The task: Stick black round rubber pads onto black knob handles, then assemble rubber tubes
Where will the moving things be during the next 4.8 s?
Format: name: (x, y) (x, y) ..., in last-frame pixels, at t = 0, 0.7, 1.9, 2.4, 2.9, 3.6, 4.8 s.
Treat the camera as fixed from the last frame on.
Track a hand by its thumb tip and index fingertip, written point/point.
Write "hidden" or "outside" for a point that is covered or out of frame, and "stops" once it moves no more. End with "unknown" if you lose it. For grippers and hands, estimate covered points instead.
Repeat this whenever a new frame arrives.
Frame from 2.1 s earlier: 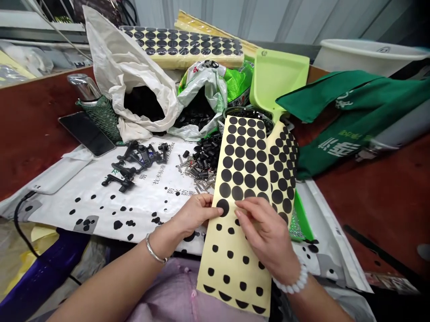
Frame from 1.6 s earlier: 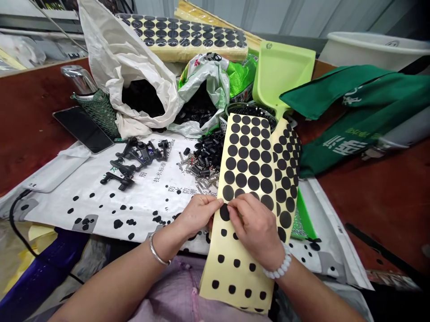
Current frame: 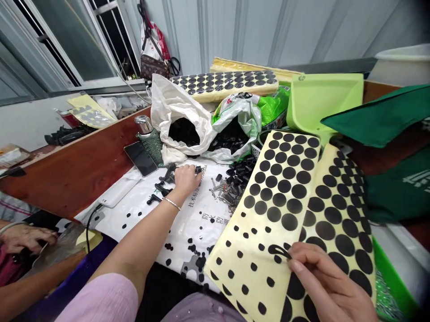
black round rubber pad: (279, 251) (259, 237) (241, 246) (241, 243) (240, 241) (235, 243) (227, 253)
black knob handle: (197, 170) (217, 219) (233, 248) (234, 246) (234, 244) (231, 246) (221, 258)
left hand: (201, 174)/(196, 169) (225, 219)/(223, 207) (240, 264)/(239, 232) (239, 254)/(239, 229) (238, 248)/(239, 230) (233, 246)/(233, 232) (225, 250)/(227, 242)
right hand: (293, 264)/(295, 263) (271, 238)/(269, 245) (251, 246)/(251, 254) (250, 243)/(251, 253) (249, 241)/(252, 251) (244, 241)/(244, 248) (229, 241)/(227, 246)

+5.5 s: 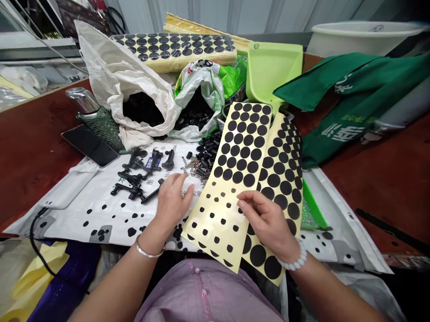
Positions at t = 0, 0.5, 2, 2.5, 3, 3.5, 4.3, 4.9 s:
yellow sheet of black round pads: (232, 183) (234, 186) (234, 195) stops
black round rubber pad: (218, 172) (218, 172) (234, 196) (230, 201) (215, 210) (216, 211) (210, 210) (210, 209)
black knob handle: (128, 190) (128, 190) (128, 190) (133, 193) (148, 186) (183, 207) (198, 218) (199, 216)
left hand: (193, 186)/(190, 174) (222, 172)/(221, 172) (170, 168)/(172, 165) (128, 197)/(134, 190) (146, 190)/(151, 204) (193, 212)/(188, 195) (203, 230)/(204, 200) (204, 219)/(204, 199)
right hand: (240, 202)/(238, 199) (242, 201)/(237, 198) (242, 202)/(242, 205) (236, 208)/(238, 210) (220, 216)/(221, 221) (220, 213)/(222, 221) (212, 211)/(217, 220) (212, 209)/(216, 218)

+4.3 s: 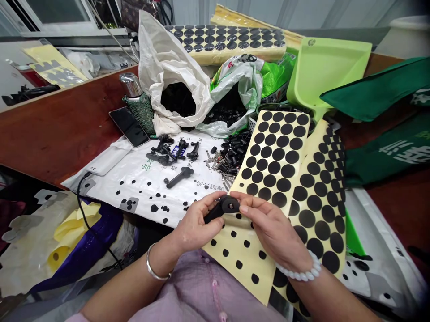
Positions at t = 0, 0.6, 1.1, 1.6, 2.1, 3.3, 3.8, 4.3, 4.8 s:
black knob handle: (221, 208) (221, 207) (220, 206) (221, 203) (220, 204) (187, 185) (175, 184) stops
left hand: (225, 221)/(228, 193) (227, 212)/(227, 193) (222, 213)/(227, 194) (225, 204)/(225, 194) (227, 204)/(226, 195) (193, 191)/(192, 178) (246, 185)/(241, 175) (263, 182)/(261, 185) (261, 183)/(258, 186)
right hand: (239, 204)/(242, 214) (238, 203)/(240, 213) (235, 202)/(237, 211) (236, 202)/(236, 209) (238, 203)/(238, 204) (265, 195)/(260, 194) (274, 192)/(270, 191) (269, 188)/(263, 181) (265, 187)/(261, 191)

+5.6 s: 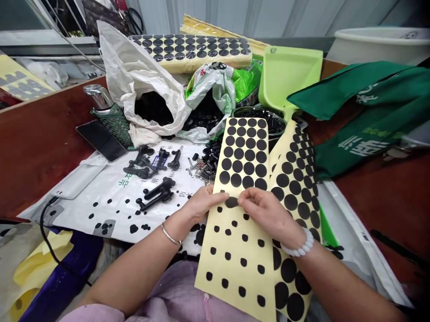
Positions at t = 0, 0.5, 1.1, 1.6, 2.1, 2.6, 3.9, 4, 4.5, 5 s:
black round rubber pad: (232, 202) (233, 203) (233, 207) (232, 206) (232, 210) (233, 213) (241, 208) (240, 208) (239, 212) (242, 213)
left hand: (233, 195)/(233, 194) (234, 203)/(234, 198) (240, 201)/(239, 197) (239, 199)/(238, 195) (237, 200)/(236, 196) (234, 196)/(233, 200) (232, 212)/(233, 212) (230, 211)/(232, 213) (226, 215)/(234, 213) (223, 215)/(233, 215)
right hand: (238, 198)/(239, 204) (237, 203)/(237, 210) (236, 211)/(237, 217) (236, 212)/(234, 212) (234, 217)/(236, 226) (241, 213)/(241, 220) (246, 205)/(252, 212) (245, 204)/(250, 212) (245, 204)/(248, 213) (250, 210)/(252, 215)

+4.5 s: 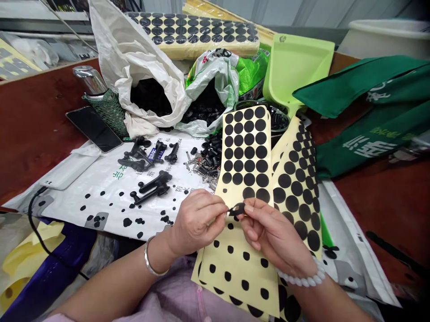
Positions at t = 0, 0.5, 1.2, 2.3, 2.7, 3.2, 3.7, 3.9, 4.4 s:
black round rubber pad: (236, 209) (239, 211) (239, 214) (231, 221) (233, 233) (266, 264) (271, 242) (273, 234) (275, 225)
left hand: (223, 213)/(231, 211) (220, 213)/(230, 213) (221, 221)/(234, 206) (222, 219)/(222, 226) (228, 231)/(228, 234) (236, 227)/(237, 232) (227, 190)/(229, 193) (232, 197)/(232, 205) (228, 209)/(236, 209)
right hand: (243, 203)/(246, 211) (249, 209)/(250, 214) (249, 213)/(250, 220) (248, 217)/(246, 199) (242, 234)/(235, 242) (275, 262)/(269, 275) unknown

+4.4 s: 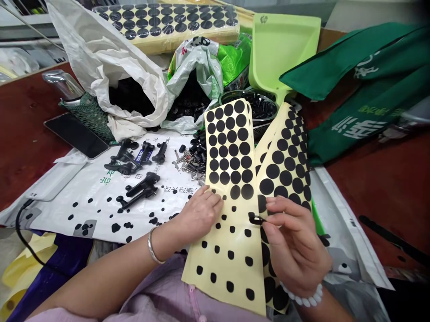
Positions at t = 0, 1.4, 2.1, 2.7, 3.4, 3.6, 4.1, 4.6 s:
black round rubber pad: (257, 219) (211, 205) (215, 210) (232, 199) (220, 223) (213, 228) (193, 234) (202, 221)
black knob handle: (160, 153) (160, 153) (160, 153) (180, 161) (206, 204) (198, 213) (194, 223) (192, 218)
left hand: (215, 206)/(224, 205) (201, 221)/(206, 203) (154, 159)/(155, 153) (180, 152)/(183, 154) (195, 200)/(199, 206) (178, 196)/(176, 193) (195, 233)/(207, 207) (192, 225)/(198, 208)
right hand: (268, 224)/(267, 221) (221, 211)/(219, 213) (225, 218)/(225, 218) (241, 202)/(236, 200) (229, 214)/(226, 224) (220, 219)/(221, 227) (204, 227)/(208, 237) (210, 214)/(216, 226)

